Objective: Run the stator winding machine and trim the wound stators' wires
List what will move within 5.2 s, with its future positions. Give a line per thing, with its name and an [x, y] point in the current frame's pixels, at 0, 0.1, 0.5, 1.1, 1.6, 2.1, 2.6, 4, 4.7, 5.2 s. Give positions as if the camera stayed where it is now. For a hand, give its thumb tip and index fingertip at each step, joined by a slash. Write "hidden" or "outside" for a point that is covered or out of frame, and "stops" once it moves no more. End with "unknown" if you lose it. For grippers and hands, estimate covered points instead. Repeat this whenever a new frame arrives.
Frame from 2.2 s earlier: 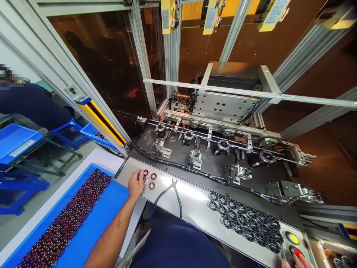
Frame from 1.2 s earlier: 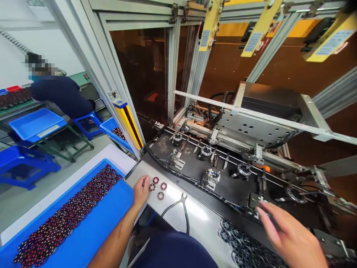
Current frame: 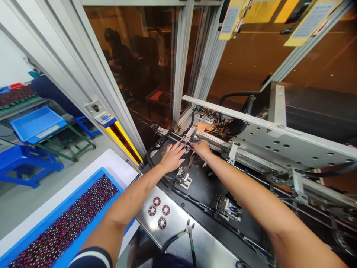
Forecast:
left hand: [183, 159]/[187, 151] [183, 160]/[187, 151] [180, 163]/[186, 150] [184, 159]/[186, 148] [221, 191]/[221, 177] [218, 188]/[223, 173] [215, 190]/[224, 173] [258, 219]/[278, 206] [350, 263]/outside [339, 267]/outside

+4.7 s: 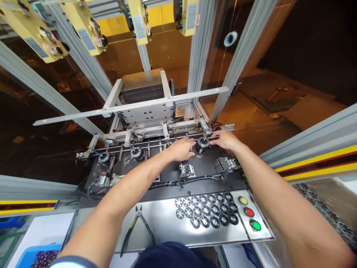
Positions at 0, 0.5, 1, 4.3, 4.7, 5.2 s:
copper-wound stator: [103, 232] [103, 232] [103, 232] [103, 232] [100, 234] outside
left hand: [192, 155]/[195, 144] [201, 159]/[207, 145] [200, 160]/[207, 145] outside [98, 236]/[95, 228] outside
right hand: [209, 140]/[212, 139] [206, 141]/[209, 139] [209, 136]/[211, 137] [230, 260]/[246, 228] [231, 251]/[246, 228] outside/[243, 248]

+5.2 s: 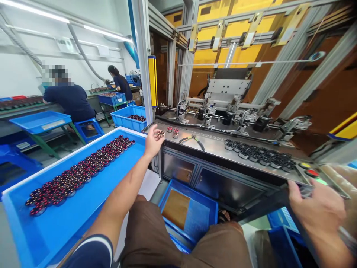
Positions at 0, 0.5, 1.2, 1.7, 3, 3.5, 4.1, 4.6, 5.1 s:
copper-wound stator: [159, 136] [207, 193] [206, 194] [206, 189] [207, 197] [206, 200] stops
left hand: [164, 139]/[158, 127] [206, 204]/[203, 176] [209, 204]/[206, 171] [207, 201]/[205, 171] [209, 208]/[208, 181] [213, 214]/[211, 191] [213, 214]/[210, 194] stops
right hand: [284, 180]/[299, 175] [215, 196]/[218, 211] [205, 214]/[203, 218] [213, 218]/[209, 219] [218, 203]/[219, 212] [215, 206]/[217, 213] [220, 207]/[220, 205] [223, 205]/[220, 204] [218, 211]/[218, 211]

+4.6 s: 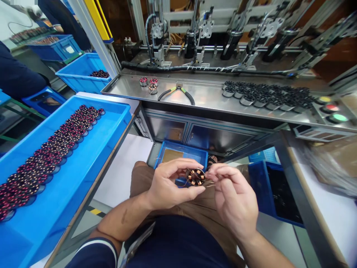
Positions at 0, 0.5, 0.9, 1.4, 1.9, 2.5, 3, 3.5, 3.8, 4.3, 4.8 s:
copper-wound stator: [196, 177] [198, 178] [199, 179] [198, 183] [200, 182] [206, 192] [209, 189] [209, 181] [207, 179] [212, 187] [213, 182]
left hand: [205, 193]/[202, 168] [206, 196]/[204, 170] [207, 197]/[207, 171] [204, 199]/[207, 176] [207, 195]/[210, 172] [218, 220]/[216, 189] [223, 217]/[216, 177] [218, 216]/[210, 165] [204, 188]/[213, 175] [201, 207]/[199, 188] [212, 197]/[208, 179]
right hand: [218, 178]/[215, 176] [211, 186]/[212, 188] [216, 186]/[216, 190] [213, 191]/[213, 190] [214, 200]/[213, 199] [212, 203]/[209, 209] [224, 198]/[221, 199] [222, 188]/[222, 189] [221, 186]/[219, 188] [225, 183]/[223, 189] [227, 190]/[226, 194]

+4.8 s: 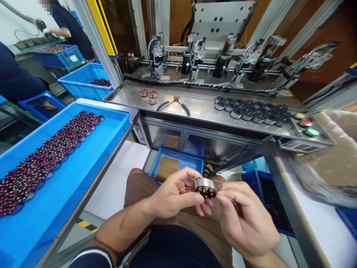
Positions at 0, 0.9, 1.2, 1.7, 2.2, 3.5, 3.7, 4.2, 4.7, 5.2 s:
copper-wound stator: [206, 188] [203, 191] [205, 195] [206, 191] [207, 188] [214, 196] [210, 178] [214, 187] [207, 180] [211, 197]
left hand: [205, 201]/[202, 185] [201, 200]/[207, 185] [196, 202]/[209, 186] [207, 198]/[212, 190] [206, 201]/[209, 183] [209, 185]/[230, 222] [209, 197]/[215, 170] [217, 205]/[220, 181] [212, 200]/[204, 163] [221, 223]/[225, 193]
right hand: [219, 195]/[217, 198] [213, 185]/[211, 195] [218, 197]/[214, 199] [218, 205]/[229, 176] [222, 198]/[218, 197] [235, 200]/[227, 201] [237, 189]/[232, 191] [237, 191]/[230, 193] [214, 196]/[212, 206] [225, 204]/[204, 196]

